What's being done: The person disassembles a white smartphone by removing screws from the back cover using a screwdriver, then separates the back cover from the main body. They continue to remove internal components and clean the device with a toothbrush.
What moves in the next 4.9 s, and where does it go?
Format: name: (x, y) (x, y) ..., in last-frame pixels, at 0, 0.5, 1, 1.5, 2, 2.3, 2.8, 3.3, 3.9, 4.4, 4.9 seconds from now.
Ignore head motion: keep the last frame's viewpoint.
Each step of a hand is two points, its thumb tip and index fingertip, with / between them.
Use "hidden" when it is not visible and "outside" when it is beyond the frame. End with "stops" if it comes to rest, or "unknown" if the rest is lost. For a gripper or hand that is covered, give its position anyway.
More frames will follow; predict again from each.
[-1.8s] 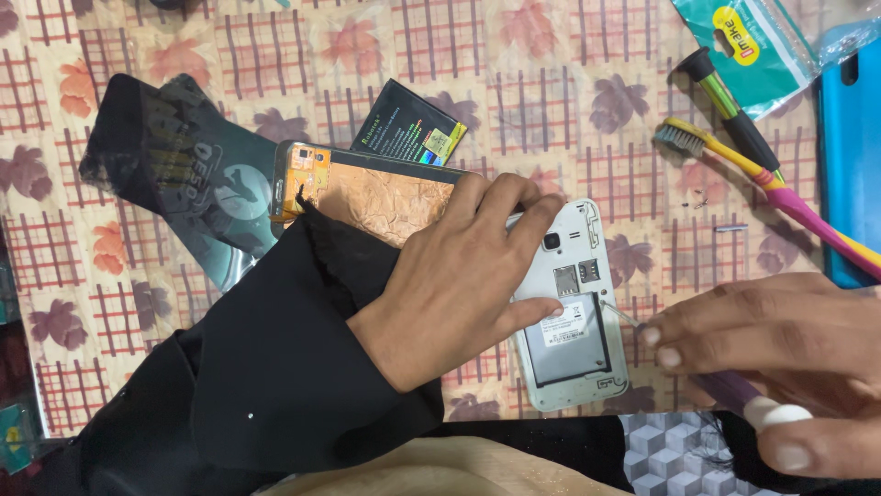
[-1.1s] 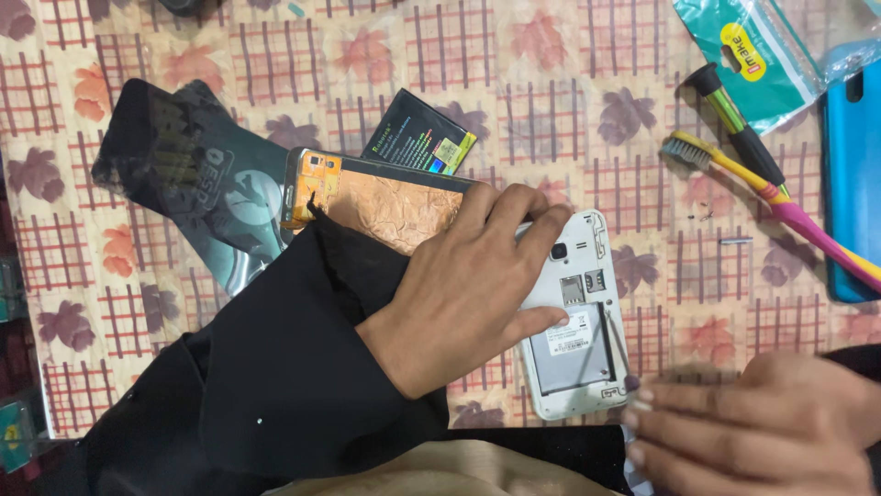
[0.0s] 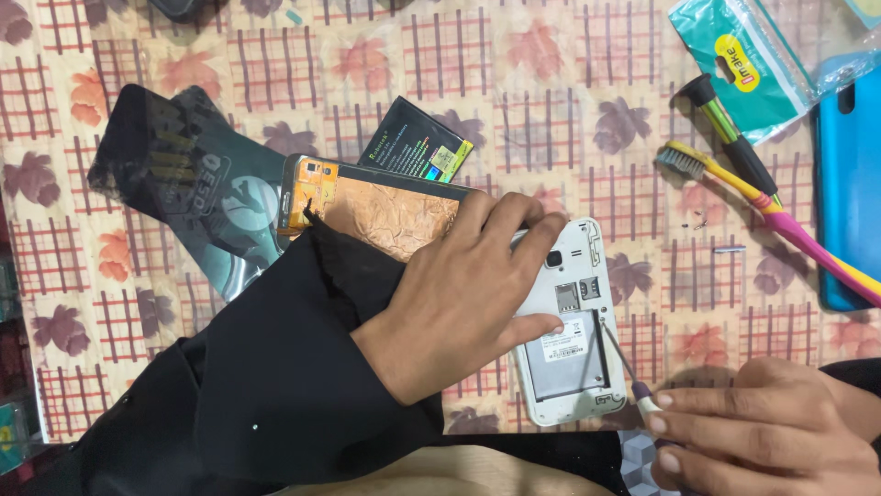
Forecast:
purple and white screwdriver: (646, 401) (646, 402) (640, 401) (639, 409) (637, 406) (598, 401) (653, 294) (677, 226) (708, 137) (593, 137) (582, 141)
white phone back frame: (567, 321) (568, 321) (567, 322) (568, 326) (570, 325) (570, 320) (569, 321) (568, 326) (555, 328) (534, 321) (534, 321)
left hand: (553, 334)/(553, 216) (554, 334)/(553, 214) (554, 336)/(552, 216) (556, 338)/(555, 220) (555, 336)/(557, 219) (556, 334)/(558, 217) (550, 335)/(552, 219) (515, 321)/(549, 217) (540, 333)/(559, 230) (568, 326)/(563, 321) (570, 328)/(560, 321)
right hand: (657, 445)/(662, 445) (658, 444)/(668, 452) (656, 443)/(664, 443) (657, 455)/(656, 455) (642, 451)/(652, 450) (593, 433)/(587, 429) (603, 327)/(645, 272) (592, 368)/(445, 393) (674, 179)/(678, 112) (585, 181)/(577, 118) (573, 184)/(567, 127)

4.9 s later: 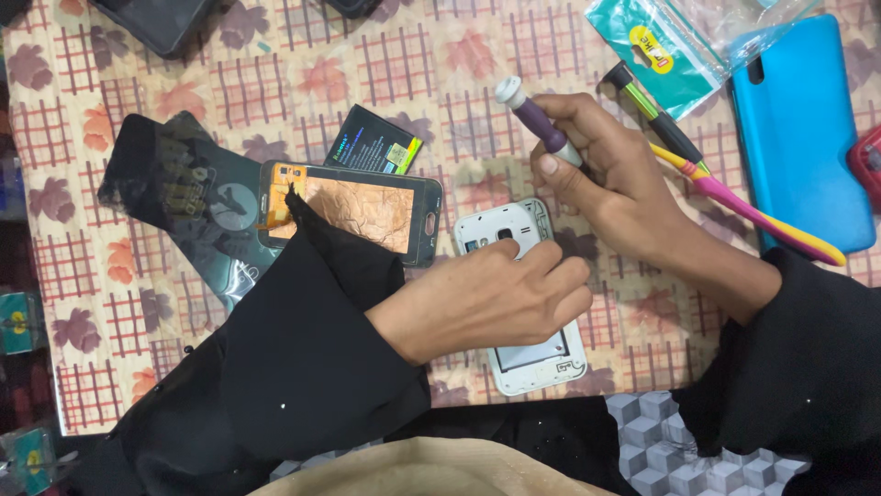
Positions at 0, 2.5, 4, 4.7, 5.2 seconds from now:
purple and white screwdriver: (541, 127) (637, 148) (587, 278) (605, 264) (571, 294)
left hand: (551, 299)/(541, 293) outside (514, 322)/(505, 218) (515, 317)/(505, 215) (517, 315)/(505, 212)
right hand: (537, 166)/(528, 117) (623, 173)/(713, 61) (570, 294)/(613, 269) (583, 277)/(637, 251) (559, 321)/(590, 294)

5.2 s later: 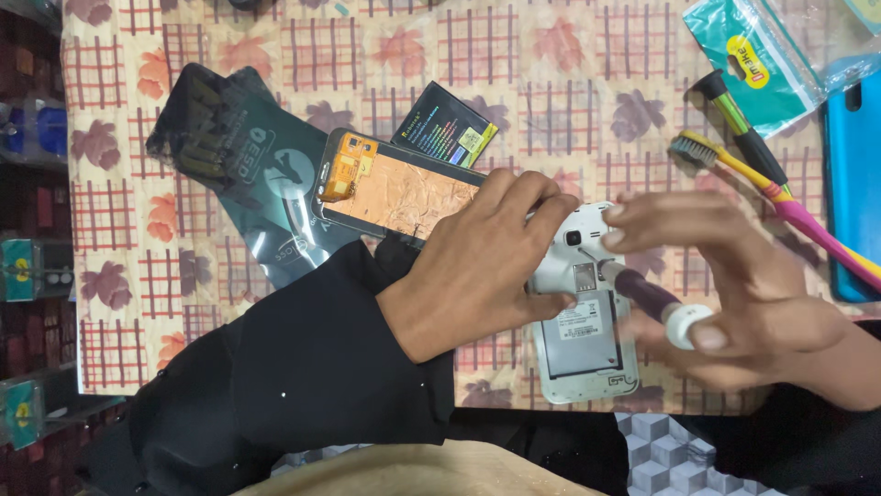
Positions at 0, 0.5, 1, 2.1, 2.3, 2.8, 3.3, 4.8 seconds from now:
purple and white screwdriver: (644, 292) (670, 288) (807, 244) (664, 223) (692, 203) (676, 193) (681, 214) hidden
white phone back frame: (581, 303) (580, 303) (577, 312) (595, 260) (603, 252) (597, 254) (600, 255) (802, 124)
left hand: (565, 312)/(567, 204) (562, 310)/(566, 206) (560, 317)/(566, 213) (574, 294)/(547, 206) (582, 286)/(558, 204) (575, 287)/(545, 166) (575, 293)/(552, 136) (594, 352)/(605, 288)
right hand: (618, 321)/(680, 292) (656, 322)/(697, 300) (720, 273)/(727, 290) (601, 287)/(645, 160) (620, 266)/(645, 148) (616, 268)/(655, 150) (618, 259)/(648, 153) (837, 173)/(845, 120)

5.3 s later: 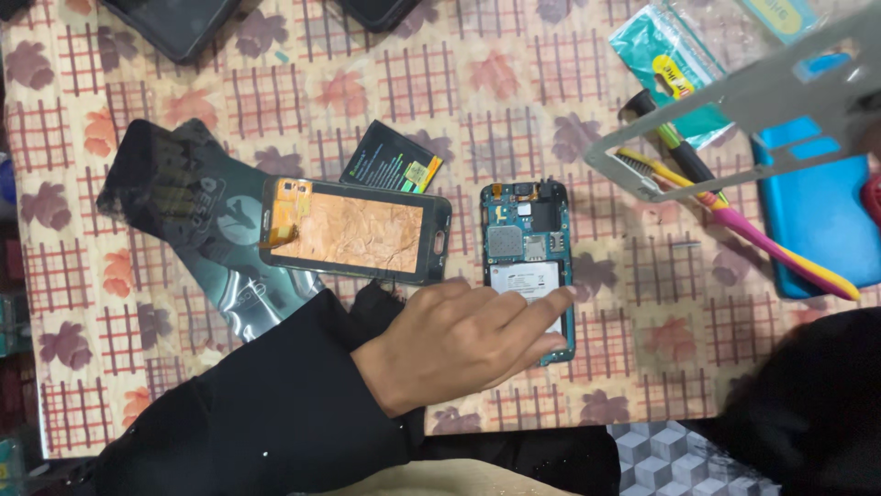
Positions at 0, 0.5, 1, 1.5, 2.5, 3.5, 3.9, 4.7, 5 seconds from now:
purple and white screwdriver: hidden (752, 357) (753, 298) (754, 235) (731, 237) (722, 224) (759, 205) (750, 209) (746, 243)
white phone back frame: (757, 117) (669, 236) (642, 220) (615, 213) (618, 219) (650, 225) (688, 245) (649, 135) (644, 152)
pink and yellow toothbrush: (727, 216) (706, 175) (694, 164) stops
left hand: (558, 352)/(563, 296) (544, 320)/(555, 283) (545, 321)/(561, 285) (564, 284)/(581, 265) (583, 295)/(598, 281) (595, 297)/(625, 268) (630, 265)/(672, 180) (655, 178)/(669, 158) (652, 190)/(666, 169)
right hand: (774, 280)/(783, 213) (743, 350)/(712, 283) (694, 340)/(657, 260) (718, 245)/(688, 207) (720, 249)/(670, 212) (703, 226)/(689, 192) (683, 233)/(713, 187) (697, 177)/(718, 161) (686, 189)/(714, 174)

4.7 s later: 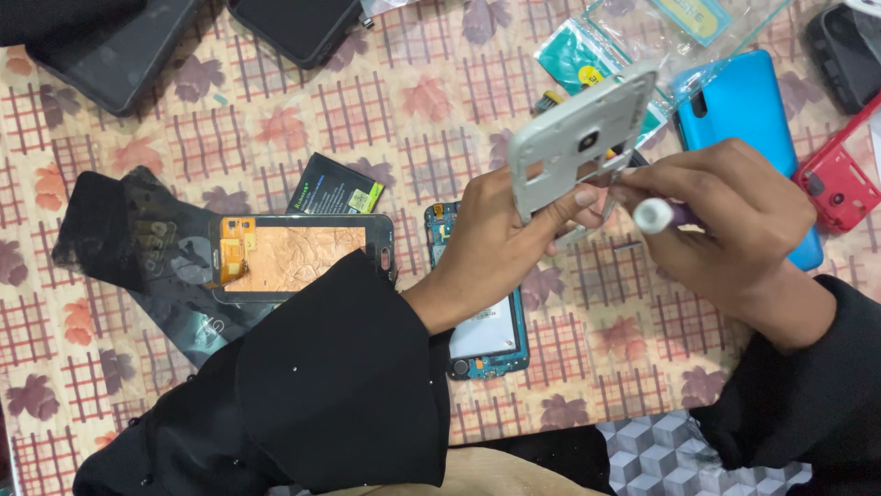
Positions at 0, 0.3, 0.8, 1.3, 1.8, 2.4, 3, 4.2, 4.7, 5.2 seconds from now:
purple and white screwdriver: (673, 214) (675, 244) (671, 244) (695, 220) (694, 184) (786, 135) (778, 147) (676, 207) (711, 236) (764, 250)
white phone back frame: (581, 154) (579, 170) (521, 149) (540, 176) (564, 199) (693, 96) (694, 108) (581, 210) (592, 245) (596, 239)
left hand: (586, 193)/(601, 174) (586, 204)/(599, 183) (550, 177)/(564, 166) (532, 176)/(568, 172) (546, 190)/(586, 194) (586, 229)/(609, 211) (586, 238)/(608, 229) (561, 193)/(579, 175) (591, 217)/(593, 199) (598, 211)/(595, 196)
right hand: (626, 188)/(639, 173) (619, 200)/(638, 185) (631, 215)/(646, 186) (639, 225)/(637, 195) (643, 203)/(633, 176) (734, 141)/(726, 128) (741, 159)/(733, 135) (677, 233)/(675, 175) (731, 243)/(741, 231) (710, 250)/(731, 220)

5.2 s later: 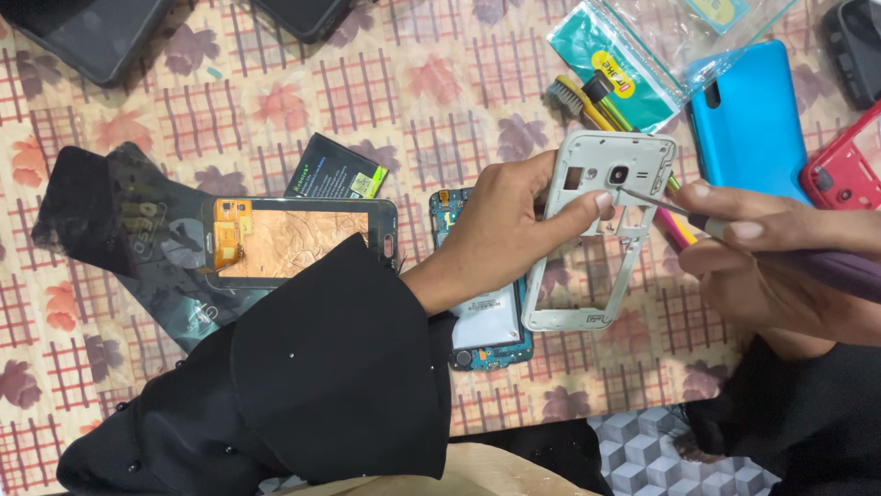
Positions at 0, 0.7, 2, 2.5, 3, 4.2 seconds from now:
purple and white screwdriver: (771, 248) (758, 233) (764, 265) (763, 266) (771, 270) (755, 270)
white phone back frame: (599, 231) (597, 233) (602, 235) (602, 240) (610, 245) (612, 244)
left hand: (603, 202)/(600, 187) (602, 203)/(595, 193) (609, 207)/(595, 191) (612, 209)/(604, 191) (618, 225)/(608, 207) (619, 222)/(608, 207)
right hand: (715, 246)/(739, 216) (724, 253)/(773, 214) (703, 241)/(753, 225) (705, 272)/(763, 237) (736, 251)/(787, 252) (746, 284)/(796, 252)

